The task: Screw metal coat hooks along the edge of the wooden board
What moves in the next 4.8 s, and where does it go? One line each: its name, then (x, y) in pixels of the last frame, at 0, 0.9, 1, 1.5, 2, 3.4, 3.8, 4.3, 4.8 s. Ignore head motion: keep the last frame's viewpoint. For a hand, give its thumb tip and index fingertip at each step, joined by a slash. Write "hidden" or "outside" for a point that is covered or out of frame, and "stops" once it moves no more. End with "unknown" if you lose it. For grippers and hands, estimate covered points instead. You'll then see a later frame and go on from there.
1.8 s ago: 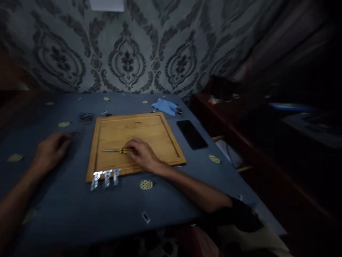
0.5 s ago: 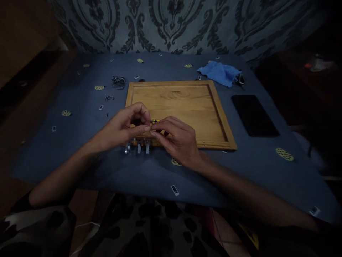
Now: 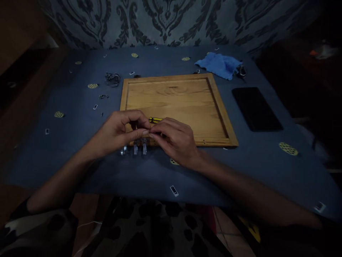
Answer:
yellow and black screwdriver: (152, 120) (152, 120) (152, 120) (152, 120) (152, 120) (152, 120) (152, 120) (151, 121) (158, 113)
left hand: (157, 132)/(151, 131) (150, 139)/(148, 141) (149, 140)/(148, 142) (149, 141)/(148, 144) (151, 142)/(148, 146) (151, 139)/(148, 140) (152, 158)/(147, 139) (152, 157)/(145, 142) (150, 156)/(146, 142)
right hand: (149, 132)/(149, 135) (161, 125)/(154, 124) (160, 126)/(153, 125) (160, 126)/(153, 126) (161, 127)/(153, 127) (161, 127)/(153, 127) (160, 126)/(152, 125) (157, 121)/(153, 117) (159, 118)/(161, 117)

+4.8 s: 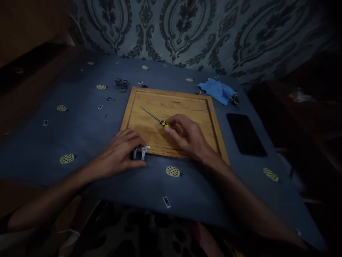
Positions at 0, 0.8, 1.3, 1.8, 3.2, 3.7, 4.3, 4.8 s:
yellow and black screwdriver: (162, 123) (191, 111) (169, 121) (158, 126) (161, 127) (160, 127) (163, 128) (161, 131)
left hand: (148, 163)/(146, 149) (148, 166)/(146, 147) (147, 163)/(144, 148) (148, 163)/(145, 146) (151, 163)/(145, 147) (151, 162)/(148, 142) (151, 163)/(152, 138) (147, 162)/(145, 141)
right hand: (163, 128)/(164, 127) (195, 95)/(187, 108) (161, 110)/(163, 127) (145, 123)/(156, 132) (154, 130)/(153, 130) (149, 133)/(155, 125) (150, 130)/(159, 130) (148, 137)/(159, 138)

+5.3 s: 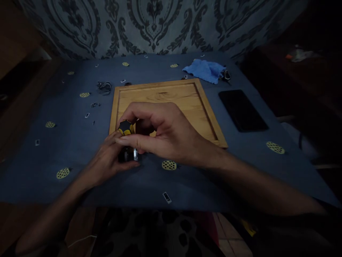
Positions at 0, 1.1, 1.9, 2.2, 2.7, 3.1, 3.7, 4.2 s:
yellow and black screwdriver: (127, 131) (133, 122) (129, 126) (124, 125) (117, 134) (114, 134) (117, 131) (118, 134)
left hand: (140, 161)/(137, 145) (142, 164)/(136, 146) (141, 168)/(137, 148) (135, 149)/(128, 141) (132, 143)/(128, 136) (131, 143)/(128, 138) (129, 139)/(123, 125) (129, 142)/(117, 118)
right hand: (115, 140)/(122, 138) (120, 125)/(133, 121) (109, 135)/(131, 123) (105, 131)/(126, 123) (144, 146)/(140, 146) (137, 151)/(134, 149) stops

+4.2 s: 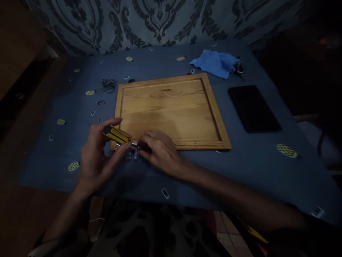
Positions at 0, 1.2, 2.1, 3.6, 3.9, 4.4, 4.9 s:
left hand: (129, 143)/(117, 121) (128, 142)/(123, 125) (129, 143)/(125, 125) (130, 139)/(120, 113) (127, 139)/(120, 113) (127, 139)/(122, 115) (129, 139)/(125, 117)

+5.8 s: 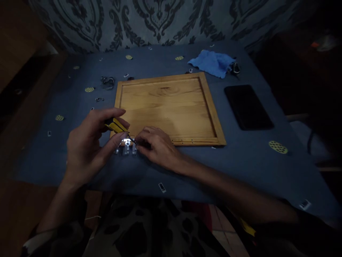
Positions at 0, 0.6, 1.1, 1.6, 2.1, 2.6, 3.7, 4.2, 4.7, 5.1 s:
yellow and black screwdriver: (118, 127) (112, 130) (118, 129) (119, 127) (121, 125) (116, 127) (118, 118) (123, 115) (123, 118) (122, 122)
left hand: (128, 132)/(126, 111) (115, 134)/(111, 106) (136, 155)/(137, 137) (137, 153)/(135, 139) (139, 156)/(135, 134) (138, 155)/(134, 134) (138, 156)/(133, 139) stops
right hand: (138, 144)/(135, 142) (111, 137)/(95, 101) (117, 129)/(98, 120) (117, 130)/(100, 123) (116, 129)/(111, 122) (111, 130)/(104, 129) (101, 127)/(118, 121) (105, 118)/(121, 115) (110, 121)/(122, 119) (109, 128)/(124, 122)

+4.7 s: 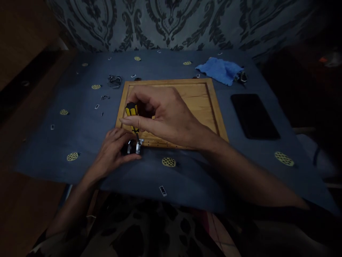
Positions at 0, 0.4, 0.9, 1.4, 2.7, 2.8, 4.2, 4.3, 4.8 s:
yellow and black screwdriver: (133, 115) (131, 119) (132, 125) (132, 124) (132, 119) (132, 119) (128, 125) (127, 125) (131, 128)
left hand: (143, 156)/(137, 140) (142, 156)/(137, 138) (142, 156)/(137, 137) (142, 156)/(138, 137) (142, 157)/(138, 139) (142, 156)/(137, 138) (141, 156)/(135, 138) (141, 156)/(135, 139) (136, 130)/(136, 116)
right hand: (119, 118)/(131, 116) (117, 125)/(133, 119) (124, 132)/(126, 131) (121, 131)/(119, 127) (112, 120)/(131, 123) (114, 120)/(131, 123) (113, 133)/(139, 128) (114, 133)/(140, 129) (127, 134)/(139, 131)

